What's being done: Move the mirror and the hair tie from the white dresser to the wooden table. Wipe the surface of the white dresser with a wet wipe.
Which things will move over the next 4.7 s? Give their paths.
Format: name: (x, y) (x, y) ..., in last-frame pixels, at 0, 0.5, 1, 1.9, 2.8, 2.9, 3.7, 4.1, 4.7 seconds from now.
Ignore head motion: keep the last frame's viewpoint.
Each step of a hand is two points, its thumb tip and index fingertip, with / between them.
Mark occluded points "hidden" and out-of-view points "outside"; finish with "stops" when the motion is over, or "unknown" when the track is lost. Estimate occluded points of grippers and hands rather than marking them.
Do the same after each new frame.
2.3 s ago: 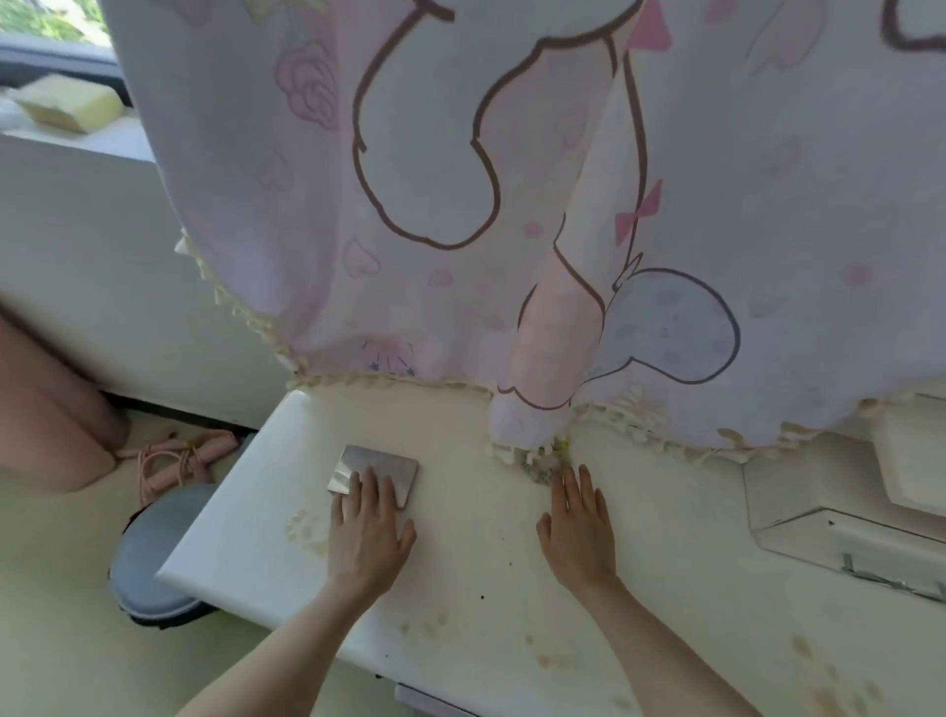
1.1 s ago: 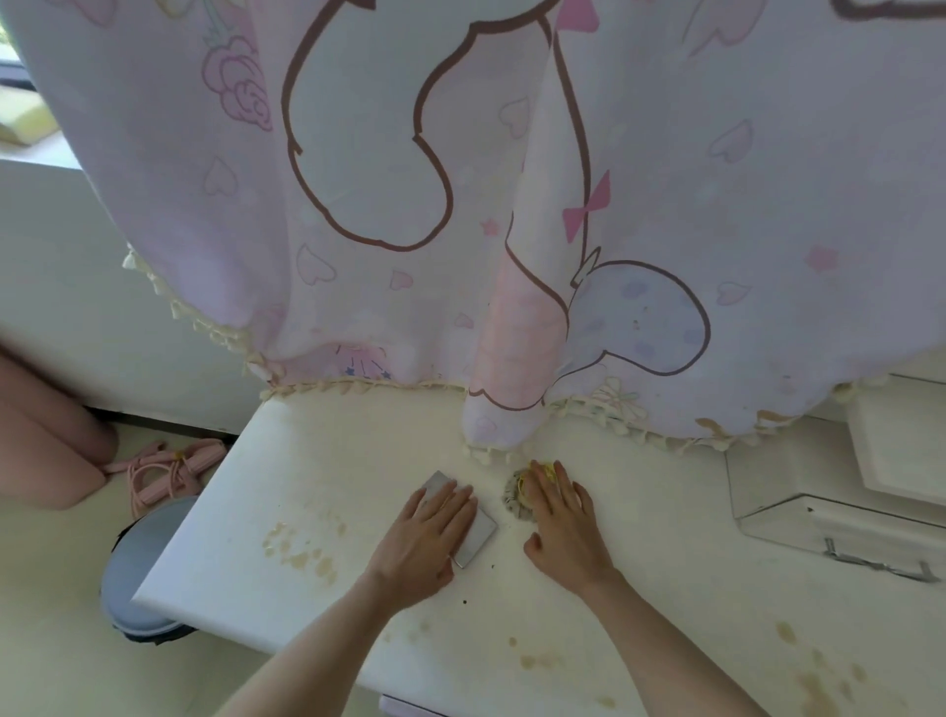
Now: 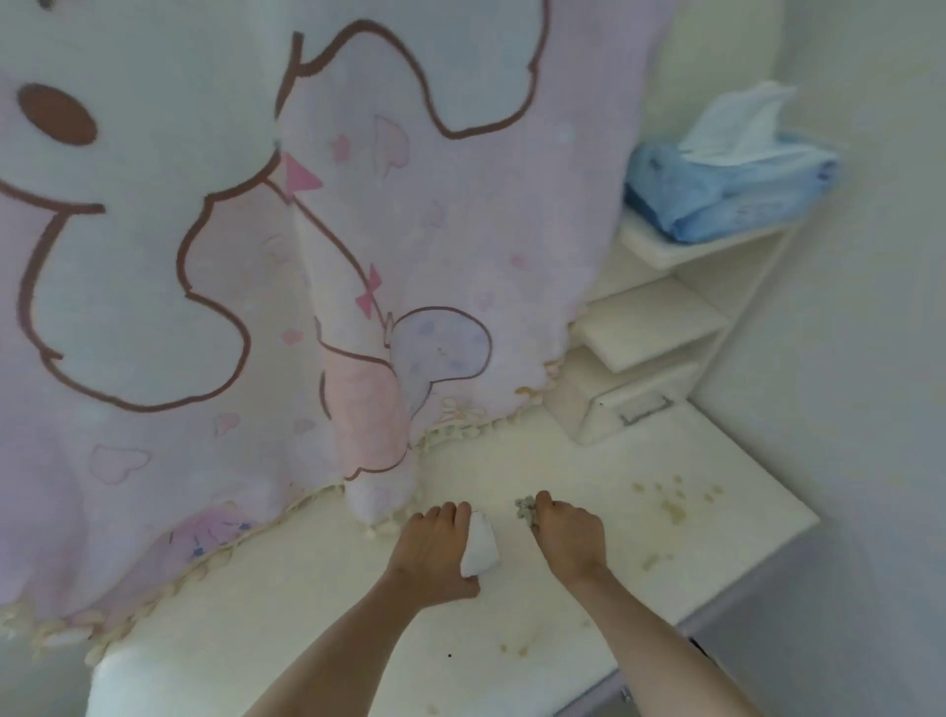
silver rectangular pocket mirror: (471, 544) (802, 611) hidden hidden hidden hidden hidden hidden hidden
cream and yellow hair ties: (528, 510) outside hidden hidden hidden hidden hidden hidden hidden
left hand: (467, 585)/(459, 529) (803, 644)/(805, 556) unknown
right hand: (535, 546)/(549, 531) outside unknown

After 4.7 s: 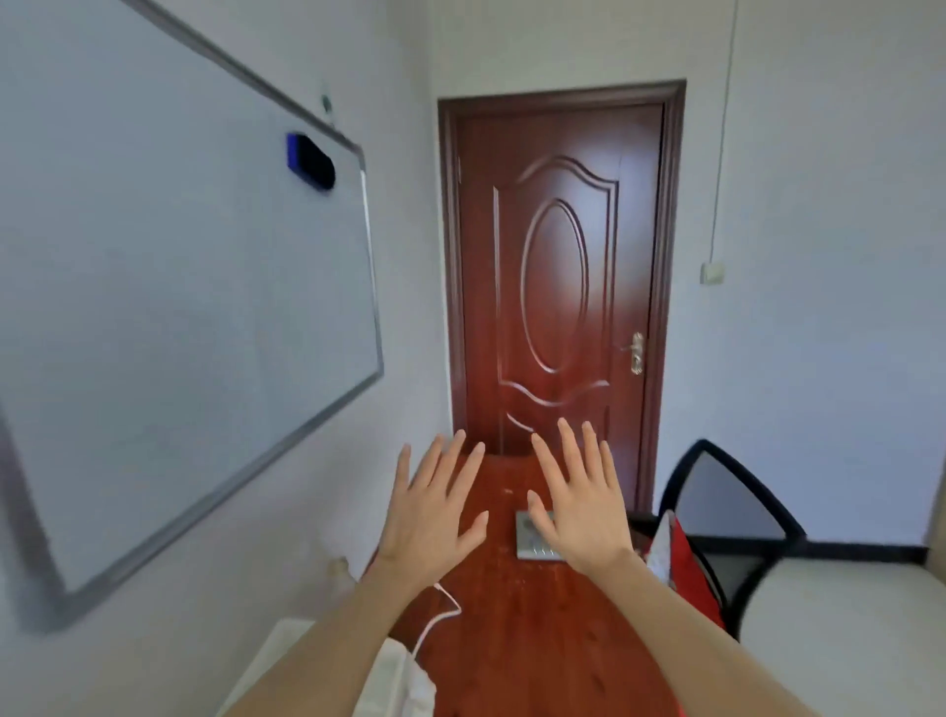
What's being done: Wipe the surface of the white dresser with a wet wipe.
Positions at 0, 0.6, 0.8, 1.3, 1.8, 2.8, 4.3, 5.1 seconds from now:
left hand: (485, 510)/(473, 450) (7, 690)/outside unknown
right hand: (532, 482)/(540, 441) (145, 604)/(124, 495) unknown

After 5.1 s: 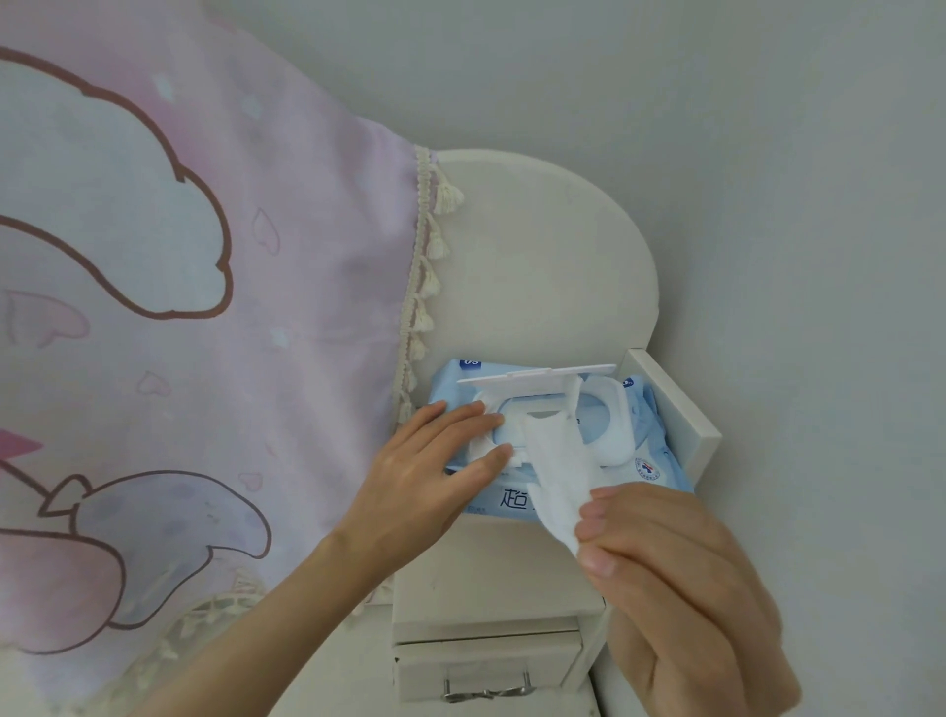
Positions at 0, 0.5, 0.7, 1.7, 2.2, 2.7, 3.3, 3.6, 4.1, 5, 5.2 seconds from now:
white wet wipe: (562, 476) hidden hidden outside outside outside outside outside outside outside outside

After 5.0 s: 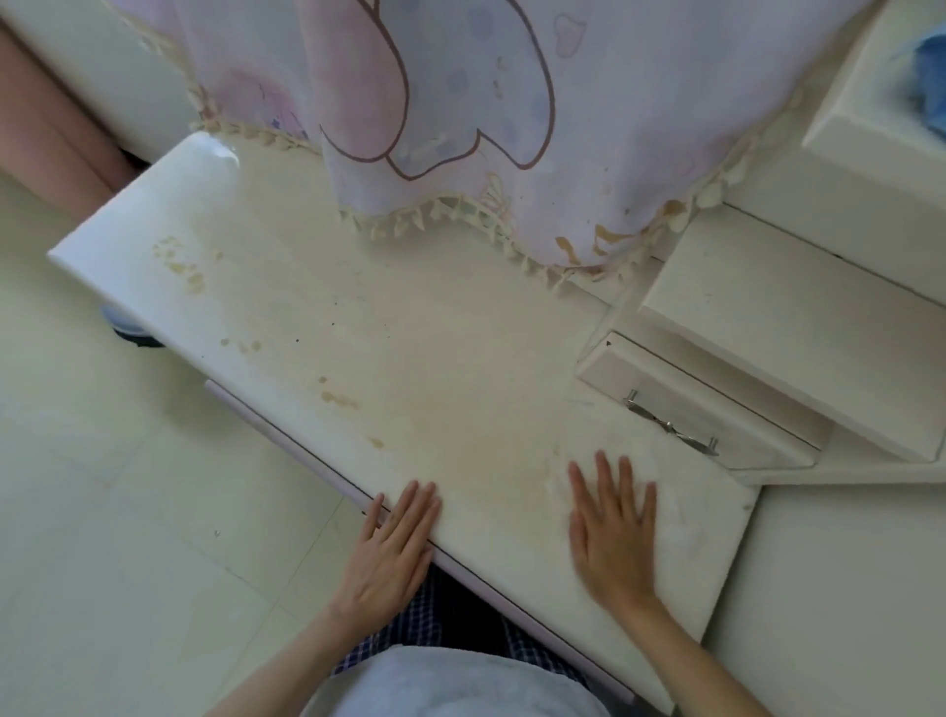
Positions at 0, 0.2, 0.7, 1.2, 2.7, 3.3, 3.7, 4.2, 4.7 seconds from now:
white wet wipe: (621, 510) (545, 487) (592, 519) (407, 460) (245, 321) (234, 258) (243, 261) (241, 248) (234, 208)
left hand: (430, 540)/(433, 498) (435, 539)/(433, 494) (396, 523)/(391, 476) (296, 474)/(301, 434) (182, 390)/(185, 360) (110, 307)/(126, 290) (94, 301)/(115, 274) (89, 268)/(108, 243) (94, 269)/(110, 242)
right hand: (579, 512)/(578, 465) (502, 498)/(490, 453) (549, 514)/(552, 469) (370, 456)/(376, 413) (217, 347)/(210, 319) (189, 275)/(217, 252) (216, 285)/(244, 256) (220, 258)/(249, 240) (218, 208)/(239, 189)

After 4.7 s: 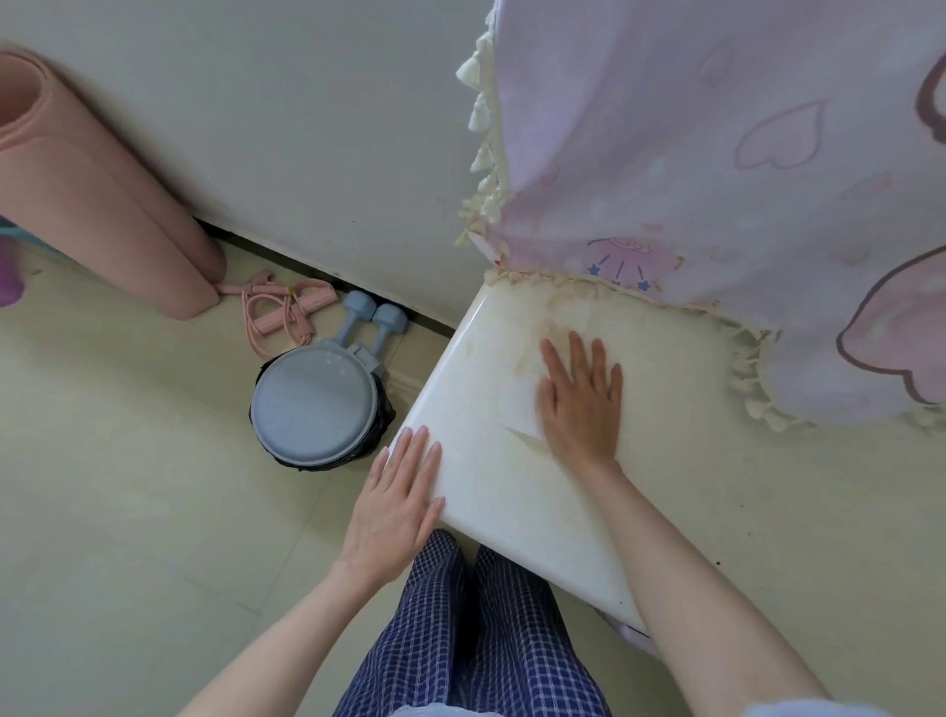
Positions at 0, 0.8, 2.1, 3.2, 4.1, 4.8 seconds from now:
white wet wipe: (559, 377) (533, 493) (183, 516) (177, 491) (257, 491) hidden
round gray trash can lid: (313, 405) (313, 405) (313, 405) (313, 405) (299, 406) (278, 401)
left hand: (439, 489)/(430, 442) (435, 492)/(412, 454) (170, 535)/(184, 485) (107, 457)/(140, 451) (259, 431)/(282, 426) (254, 425)/(274, 414)
right hand: (550, 383)/(549, 348) (508, 528)/(492, 487) (177, 491)/(188, 485) (176, 504)/(177, 501) (258, 498)/(262, 493) (283, 477)/(286, 465)

